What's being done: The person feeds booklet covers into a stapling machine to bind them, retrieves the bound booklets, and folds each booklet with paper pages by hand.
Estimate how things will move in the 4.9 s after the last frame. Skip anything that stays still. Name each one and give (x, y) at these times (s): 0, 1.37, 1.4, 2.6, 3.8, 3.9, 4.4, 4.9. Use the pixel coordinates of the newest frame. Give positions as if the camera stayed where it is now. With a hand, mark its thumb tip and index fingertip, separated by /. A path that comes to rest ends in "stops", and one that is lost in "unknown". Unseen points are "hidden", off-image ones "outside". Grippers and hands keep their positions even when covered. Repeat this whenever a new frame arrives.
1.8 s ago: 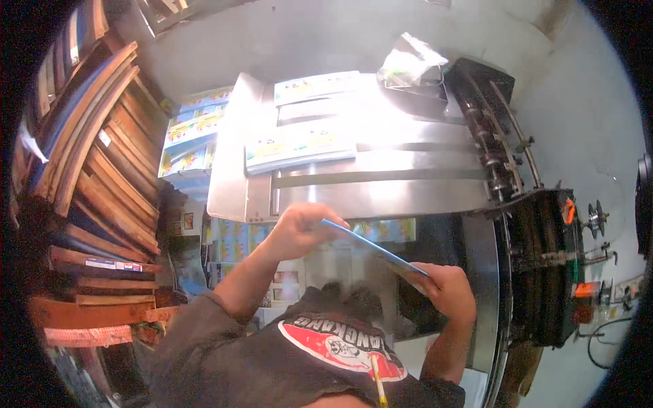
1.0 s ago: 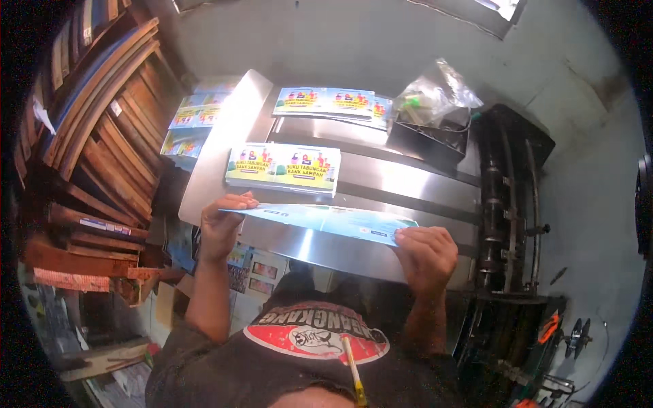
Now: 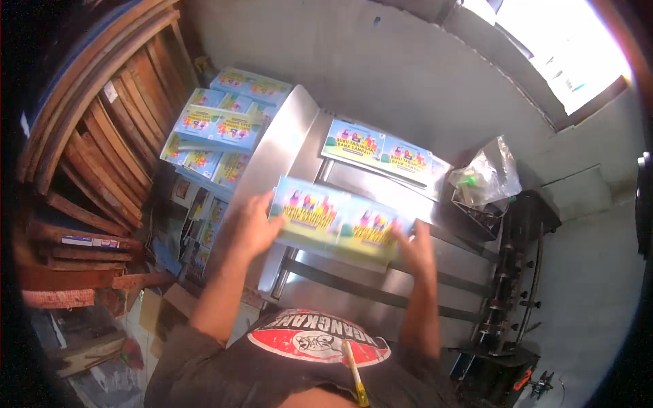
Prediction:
stack of blue booklets: (340, 221) (350, 289) (351, 289) (349, 284) (317, 271) (344, 284) (345, 271) (387, 331)
left hand: (276, 217)/(270, 192) (298, 293)/(293, 256) (298, 293)/(293, 257) (301, 288)/(291, 249) (308, 284)/(296, 260) (307, 286)/(296, 259) (299, 269)/(296, 258) (338, 359)/(340, 349)
right hand: (392, 229)/(406, 219) (393, 320)/(420, 310) (393, 322)/(413, 317) (389, 334)/(396, 328) unknown

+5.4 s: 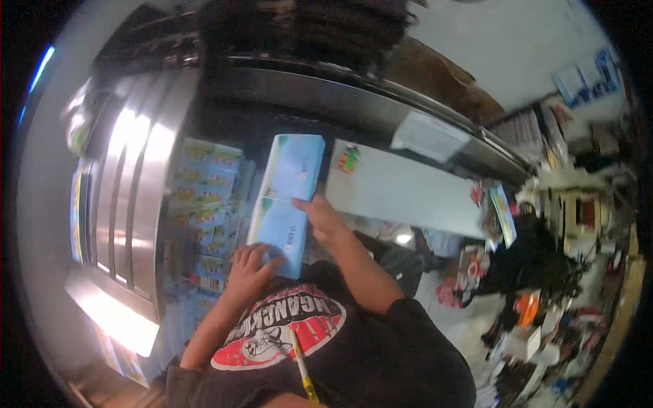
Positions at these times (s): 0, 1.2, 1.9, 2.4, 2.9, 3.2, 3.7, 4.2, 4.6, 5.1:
stack of blue booklets: (287, 202) (422, 201) (424, 200) (420, 203) (420, 206) (421, 205) (424, 198) (421, 200) stops
left hand: (274, 275)/(279, 258) (333, 182)/(323, 194) (333, 176)/(321, 184) (328, 178)/(311, 187) (325, 175)/(306, 179) (326, 178)/(310, 178) (338, 183)/(319, 177) (350, 240)/(332, 233) (347, 235)/(330, 228) (338, 230)/(322, 225)
right hand: (293, 199)/(292, 191) (431, 201)/(417, 186) (426, 205)/(431, 184) (429, 227)/(429, 213) (435, 219)/(432, 207) (435, 216)/(432, 203) (437, 213)/(435, 199) (430, 214)/(429, 200) (429, 222)/(431, 208) (430, 226)/(431, 209)

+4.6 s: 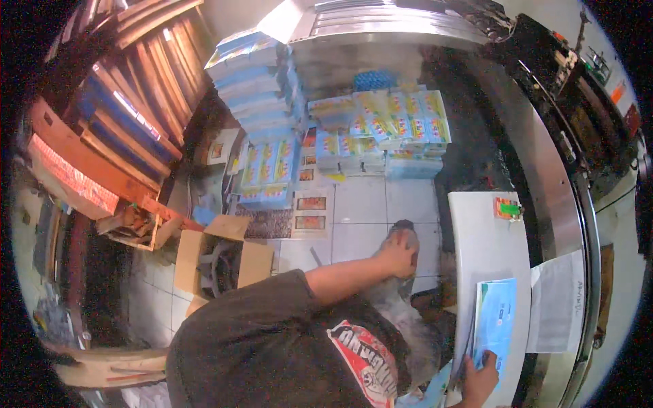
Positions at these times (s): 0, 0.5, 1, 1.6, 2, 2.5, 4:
left hand: (414, 265)/(416, 243) (415, 256)/(416, 235) (409, 256)/(409, 235) (402, 251)/(399, 229) stops

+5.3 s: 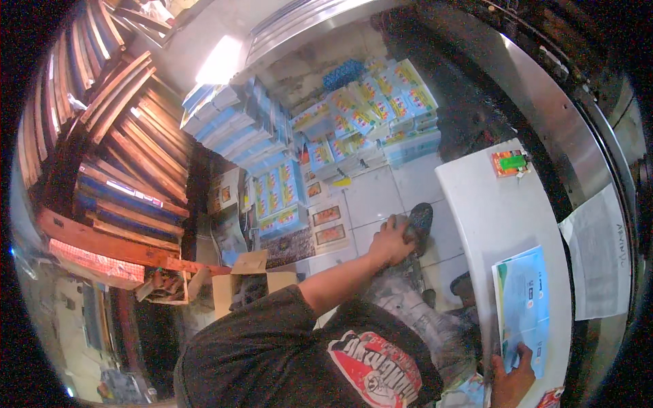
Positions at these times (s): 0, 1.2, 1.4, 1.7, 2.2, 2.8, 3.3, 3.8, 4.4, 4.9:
stack of blue booklets: (520, 314) (522, 308) (522, 311) (526, 314) (526, 307) (521, 301) (508, 323) (515, 320) stops
blue folded booklet: hidden hidden hidden hidden hidden hidden hidden (503, 321) (628, 196) (618, 209)
left hand: (413, 245)/(405, 220) (416, 248)/(410, 222) (415, 245)/(406, 223) (410, 228)/(401, 214) (488, 177)/(471, 147) (468, 158)/(452, 138) (471, 157)/(454, 153) (473, 158)/(457, 161) stops
right hand: (497, 359)/(522, 346) (493, 355)/(522, 335) (497, 358)/(523, 334) (514, 345)/(525, 333) unknown

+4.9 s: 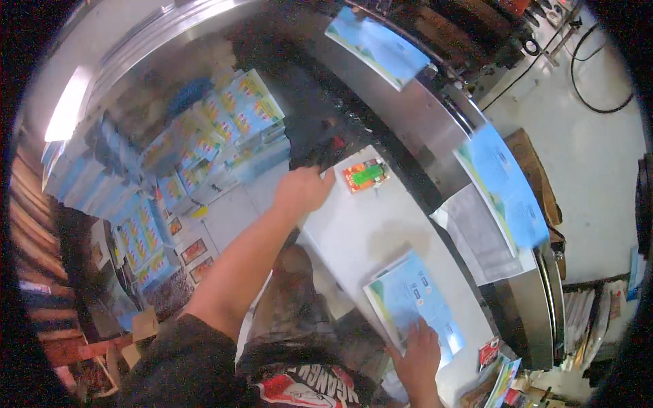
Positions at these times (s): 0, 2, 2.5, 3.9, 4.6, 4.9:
blue folded booklet: hidden (533, 240) (494, 181) (494, 181) hidden hidden
blue folded booklet: hidden hidden hidden hidden (464, 293) (572, 135)
right hand: (394, 348)/(417, 324) (550, 288)/(561, 269) (460, 266)/(467, 252) (460, 271)/(464, 254) (505, 320)/(513, 307) (581, 206)/(588, 176)

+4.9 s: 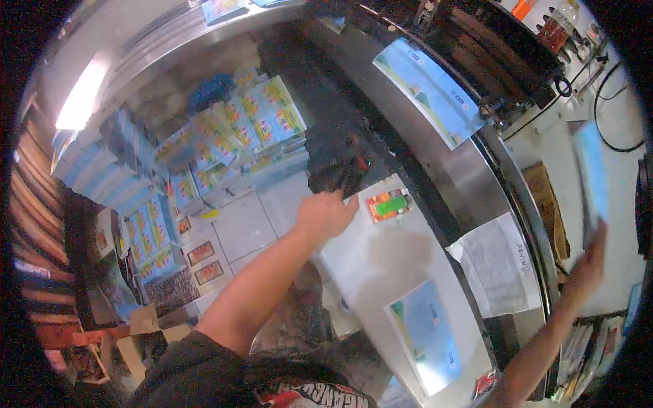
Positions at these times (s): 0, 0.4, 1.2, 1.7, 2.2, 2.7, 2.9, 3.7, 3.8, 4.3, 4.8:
blue folded booklet: (428, 92) (428, 92) (404, 73) (367, 322) outside outside outside outside outside (387, 357) (374, 339)
blue folded booklet: (591, 178) (518, 223) stops
left hand: (353, 199)/(335, 206) (352, 195)/(333, 199) (364, 60)/(367, 65) (277, 216)/(279, 190) (305, 388)/(313, 358) (326, 390)/(330, 375) (328, 391)/(333, 377) (327, 383)/(322, 371) (309, 360)/(315, 346) (298, 188)/(303, 184) (355, 201)/(341, 200)
right hand: (590, 250)/(601, 221) (470, 308)/(478, 292) (462, 370)/(470, 363) (447, 346)/(464, 325) (347, 386)/(348, 369) (349, 391)/(355, 380) (343, 392)/(356, 384) (377, 380)/(402, 358) (342, 397)/(385, 362) (418, 359)/(424, 344) (402, 364)/(408, 353)

